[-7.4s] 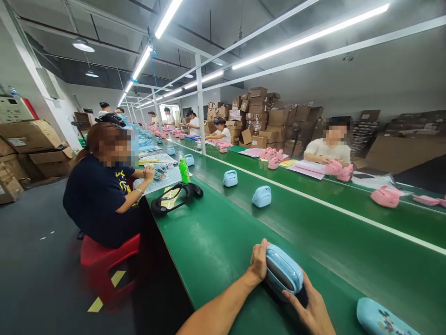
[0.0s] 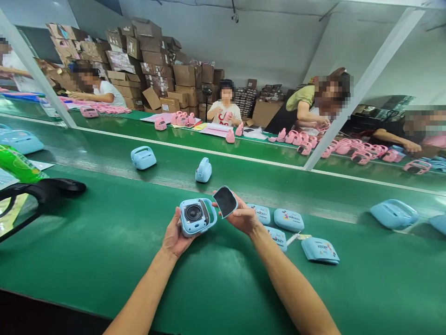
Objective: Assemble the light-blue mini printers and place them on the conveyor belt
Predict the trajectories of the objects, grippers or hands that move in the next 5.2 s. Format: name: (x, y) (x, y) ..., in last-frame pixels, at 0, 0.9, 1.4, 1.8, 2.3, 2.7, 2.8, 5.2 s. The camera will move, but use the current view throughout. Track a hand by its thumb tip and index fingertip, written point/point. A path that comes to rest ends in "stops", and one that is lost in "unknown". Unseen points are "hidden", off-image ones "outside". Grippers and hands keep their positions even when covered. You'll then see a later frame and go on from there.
light-blue mini printer with handle: (197, 216) (200, 223) (202, 224) (208, 223) (205, 222) (201, 224) (201, 224) hidden
light-blue Mickey cover: (226, 201) (212, 221) (213, 223) (201, 221) (201, 221) (211, 224) (212, 223) hidden
left hand: (183, 207)/(195, 204) (201, 219)/(198, 205) (204, 222)/(201, 207) (197, 214)/(206, 211) (198, 216)/(203, 210) (207, 221)/(201, 208) (208, 221)/(201, 208) unknown
right hand: (231, 213)/(220, 189) (208, 246)/(200, 206) (206, 249)/(201, 207) (215, 223)/(212, 194) (207, 239)/(205, 201) (204, 251)/(200, 209) (207, 249)/(200, 210) unknown

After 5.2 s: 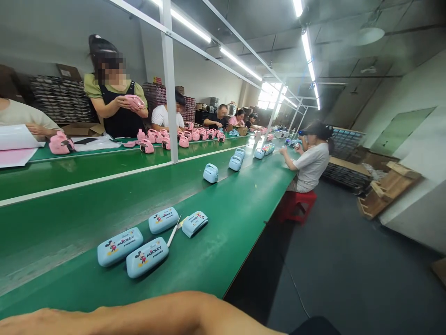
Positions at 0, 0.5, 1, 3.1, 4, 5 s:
light-blue mini printer with handle: hidden outside outside (6, 265) stops
light-blue mini printer with handle: (210, 173) (210, 173) (210, 173) (71, 244) outside outside
light-blue Mickey cover: (147, 258) (147, 258) (147, 258) (147, 258) (146, 271) outside

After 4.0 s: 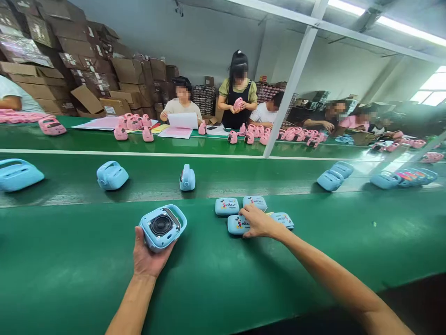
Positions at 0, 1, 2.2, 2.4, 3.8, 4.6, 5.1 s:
light-blue mini printer with handle: (163, 227) (165, 237) (177, 236) (174, 238) (171, 241) stops
light-blue Mickey cover: (239, 224) (173, 229) (170, 236) (172, 237) stops
left hand: (138, 226)/(152, 217) (163, 230)/(159, 221) (165, 228)/(175, 223) (167, 228)/(173, 224) (174, 233)/(164, 224) (173, 232)/(162, 224) (170, 232)/(161, 226)
right hand: (245, 238)/(240, 220) (166, 239)/(170, 217) (176, 252)/(167, 221) (176, 261)/(166, 222) (177, 264)/(164, 227) (180, 262)/(164, 224) (174, 269)/(161, 224)

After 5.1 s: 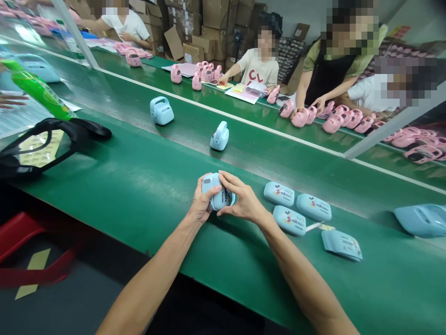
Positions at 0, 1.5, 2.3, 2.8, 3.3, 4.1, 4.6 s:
light-blue mini printer with handle: (215, 191) (220, 188) (261, 149) (252, 143) stops
light-blue mini printer with handle: (422, 221) (422, 221) (422, 221) (422, 221) (420, 203) (313, 212) (221, 180)
light-blue Mickey cover: (224, 192) (222, 180) hidden hidden hidden hidden hidden
light-blue Mickey cover: (279, 194) (279, 194) (279, 194) (279, 194) (279, 194) (275, 189) (273, 187)
left hand: (221, 186)/(212, 176) (203, 171)/(212, 185) (207, 176)/(210, 178) unknown
right hand: (215, 218)/(215, 176) (245, 177)/(228, 180) (260, 150)/(264, 148) (315, 162)/(322, 154) (400, 194)/(409, 194) (279, 177)/(273, 169) (270, 199)/(273, 181)

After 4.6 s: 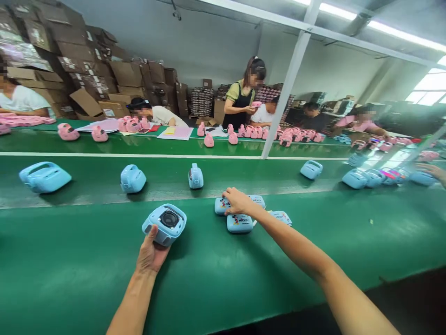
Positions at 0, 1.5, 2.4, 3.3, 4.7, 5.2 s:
light-blue mini printer with handle: (165, 224) (163, 230) (152, 250) stops
light-blue Mickey cover: (224, 206) (186, 216) (191, 215) (188, 211) stops
black mesh liner: hidden hidden (178, 231) (192, 196) (195, 215) (185, 196)
left hand: (161, 221)/(160, 215) (165, 225)/(156, 218) (162, 223)/(157, 220) (186, 194)/(180, 195) (184, 225)/(193, 219) (178, 208)/(184, 206)
right hand: (226, 217)/(223, 201) (189, 207)/(185, 212) (194, 207)/(188, 212) (194, 206)/(180, 208) (194, 205)/(187, 207) (192, 208)/(180, 212)

